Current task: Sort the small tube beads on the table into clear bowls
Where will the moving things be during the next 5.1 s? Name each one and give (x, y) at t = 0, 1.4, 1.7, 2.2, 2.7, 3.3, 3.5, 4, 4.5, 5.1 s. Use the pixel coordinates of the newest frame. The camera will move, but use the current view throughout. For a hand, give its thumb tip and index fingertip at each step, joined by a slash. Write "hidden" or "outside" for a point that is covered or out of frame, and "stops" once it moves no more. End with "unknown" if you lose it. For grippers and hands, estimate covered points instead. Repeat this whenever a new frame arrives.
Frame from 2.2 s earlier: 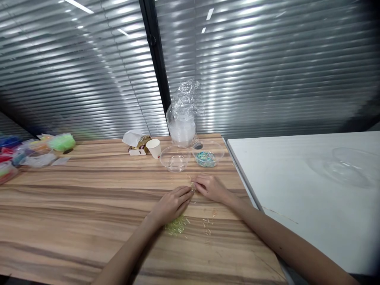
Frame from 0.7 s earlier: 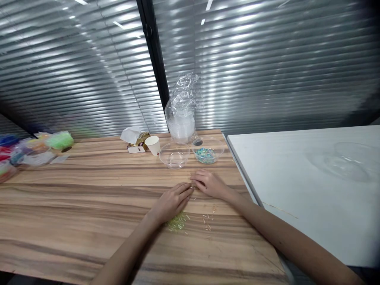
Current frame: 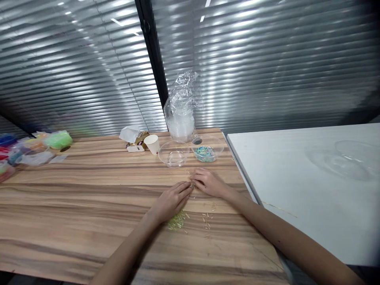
left hand: (188, 197)/(196, 189) (187, 195)/(189, 194) (186, 195)/(189, 194) (186, 196)/(190, 195) (187, 197)/(191, 195) (188, 198)/(192, 194) stops

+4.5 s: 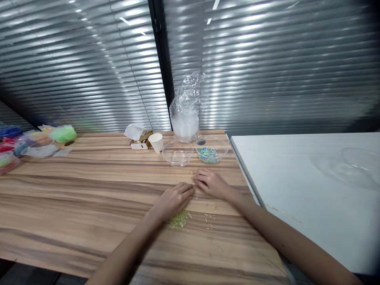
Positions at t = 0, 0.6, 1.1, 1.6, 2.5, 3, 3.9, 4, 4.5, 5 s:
left hand: (191, 198)/(196, 192) (191, 198)/(196, 192) (191, 198)/(197, 193) (191, 198)/(197, 192) (190, 199)/(197, 192) (192, 200)/(200, 195) (187, 196)/(199, 195) (185, 195)/(197, 197) (179, 179)/(187, 186) (192, 187)/(195, 174)
right hand: (196, 181)/(193, 183) (196, 181)/(193, 183) (196, 181)/(193, 183) (196, 180)/(193, 184) (196, 181)/(193, 183) (196, 181)/(194, 184) (196, 180)/(193, 182) (196, 180)/(193, 182) (202, 172)/(197, 173) (201, 174)/(195, 175)

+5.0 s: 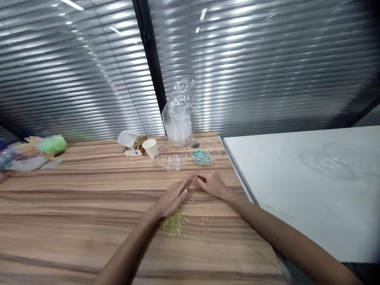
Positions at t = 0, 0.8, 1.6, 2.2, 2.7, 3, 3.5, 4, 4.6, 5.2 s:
left hand: (188, 192)/(191, 178) (187, 194)/(193, 184) (191, 198)/(197, 185) (185, 192)/(190, 191) (183, 194)/(192, 195) (181, 196)/(189, 199) (189, 211)/(199, 201) (191, 211)/(198, 198) (192, 209)/(199, 199) (192, 207)/(199, 203)
right hand: (196, 177)/(191, 179) (193, 187)/(193, 188) (194, 181)/(194, 185) (194, 182)/(195, 186) (195, 182)/(195, 185) (195, 182)/(195, 185) (195, 182)/(195, 185) (195, 184)/(194, 186) (199, 178)/(194, 177) (191, 172)/(185, 162)

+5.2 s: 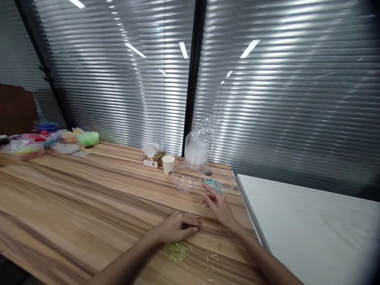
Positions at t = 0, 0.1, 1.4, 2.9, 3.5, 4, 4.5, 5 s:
clear plastic bowl: (186, 180) (186, 180) outside outside outside outside outside outside
pile of yellow-green tube beads: (178, 250) (178, 250) (178, 249) hidden (168, 276) stops
small group of orange tube beads: (211, 263) (211, 263) (211, 263) (211, 263) (211, 263) (216, 256) (214, 260) (214, 260)
left hand: (200, 231)/(206, 231) (199, 232)/(205, 230) (188, 234)/(199, 238) (187, 261)/(193, 252) outside outside (150, 237)/(165, 229) (150, 272)/(154, 266)
right hand: (203, 195)/(199, 184) (196, 188)/(191, 177) outside outside outside outside outside outside

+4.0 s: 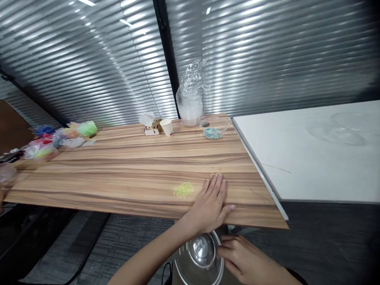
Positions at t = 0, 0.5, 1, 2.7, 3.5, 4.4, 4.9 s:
clear plastic bowl: (199, 255) (201, 254) (200, 256) (204, 253) (202, 247) (160, 205) (138, 183)
pile of yellow-green tube beads: (183, 189) (183, 189) (183, 189) (184, 188) hidden hidden (146, 186)
left hand: (233, 209)/(229, 183) (166, 176)/(176, 171) (173, 193)/(175, 190) (211, 192)/(211, 175) (201, 201)/(206, 186) unknown
right hand: (227, 260)/(221, 267) (228, 260)/(224, 269) (226, 262)/(223, 272) (233, 269)/(229, 277) (227, 253)/(226, 263) unknown

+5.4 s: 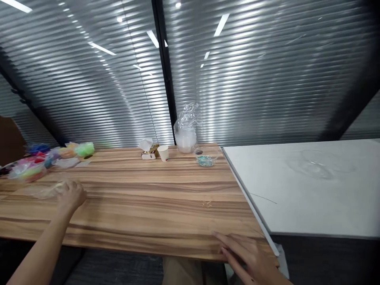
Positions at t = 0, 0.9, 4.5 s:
clear plastic bowl: (45, 188) hidden (40, 181)
pile of yellow-green tube beads: (52, 190) hidden (44, 184)
left hand: (83, 187)/(81, 183) (150, 175)/(149, 171) (151, 177)/(152, 176)
right hand: (229, 249)/(211, 232) (315, 174)/(317, 165) unknown

